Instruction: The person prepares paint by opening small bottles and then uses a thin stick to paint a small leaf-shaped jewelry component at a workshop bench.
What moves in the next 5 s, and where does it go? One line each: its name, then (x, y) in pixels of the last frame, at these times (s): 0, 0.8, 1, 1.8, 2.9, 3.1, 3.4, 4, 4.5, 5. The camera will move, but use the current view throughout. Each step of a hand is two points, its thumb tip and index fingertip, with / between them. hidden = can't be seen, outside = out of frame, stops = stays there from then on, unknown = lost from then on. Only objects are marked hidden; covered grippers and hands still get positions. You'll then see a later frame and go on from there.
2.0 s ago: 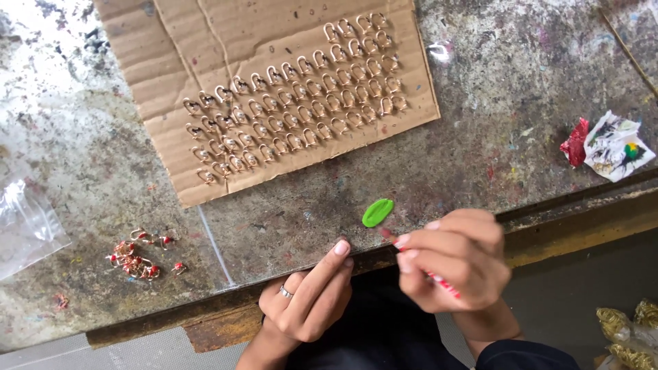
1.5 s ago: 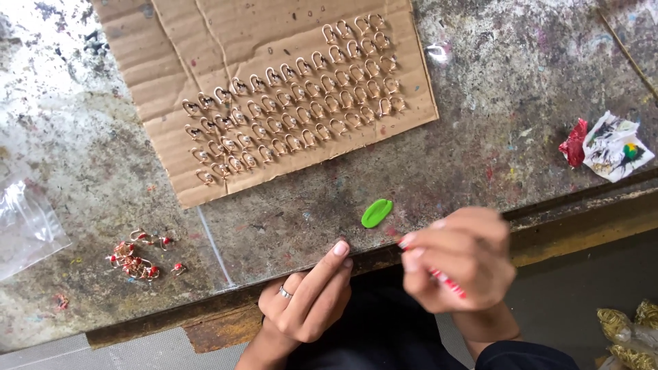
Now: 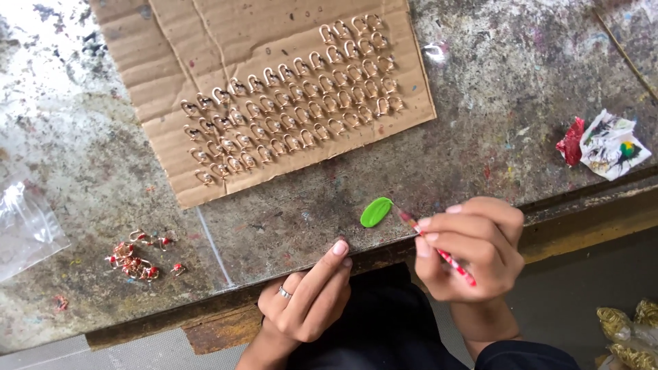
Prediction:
thin red and white painting stick: (437, 248) (439, 251) (430, 252) (432, 253) (431, 258) (429, 246) (430, 251) (414, 263) stops
right hand: (418, 239)/(423, 243) (422, 242)/(427, 244) (414, 246)/(421, 248) (413, 245)/(420, 247) (412, 243)/(420, 246) (408, 240)/(417, 239) (410, 240)/(416, 242) (403, 248)/(410, 251) (401, 253)/(406, 251) (403, 247)/(411, 249)

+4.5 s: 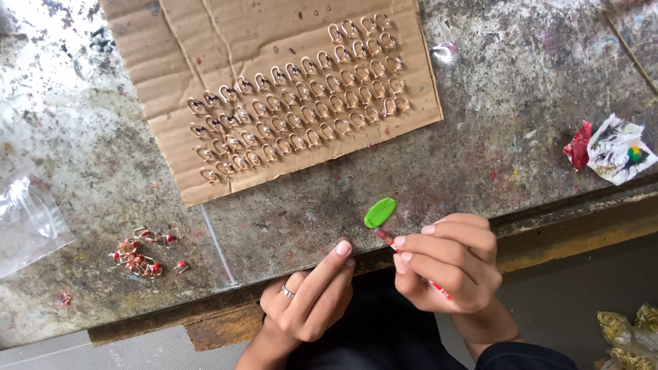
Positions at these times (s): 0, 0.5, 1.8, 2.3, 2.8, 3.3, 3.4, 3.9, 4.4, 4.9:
thin red and white painting stick: (414, 264) (417, 263) (437, 260) (436, 261) (430, 266) (426, 266) (439, 249) (438, 253) (436, 250) (431, 252)
right hand: (404, 255)/(410, 252) (407, 249)/(415, 251) (420, 250)/(427, 252) (420, 248)/(426, 252) (413, 251)/(422, 256) (414, 246)/(423, 253) (422, 241)/(430, 243) (419, 242)/(426, 246) (418, 244)/(426, 244) (414, 245)/(421, 247)

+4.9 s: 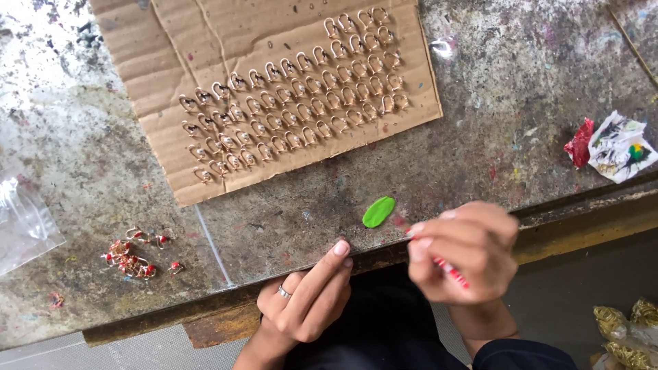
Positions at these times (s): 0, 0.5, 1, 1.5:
thin red and white painting stick: (431, 253) (422, 253) stops

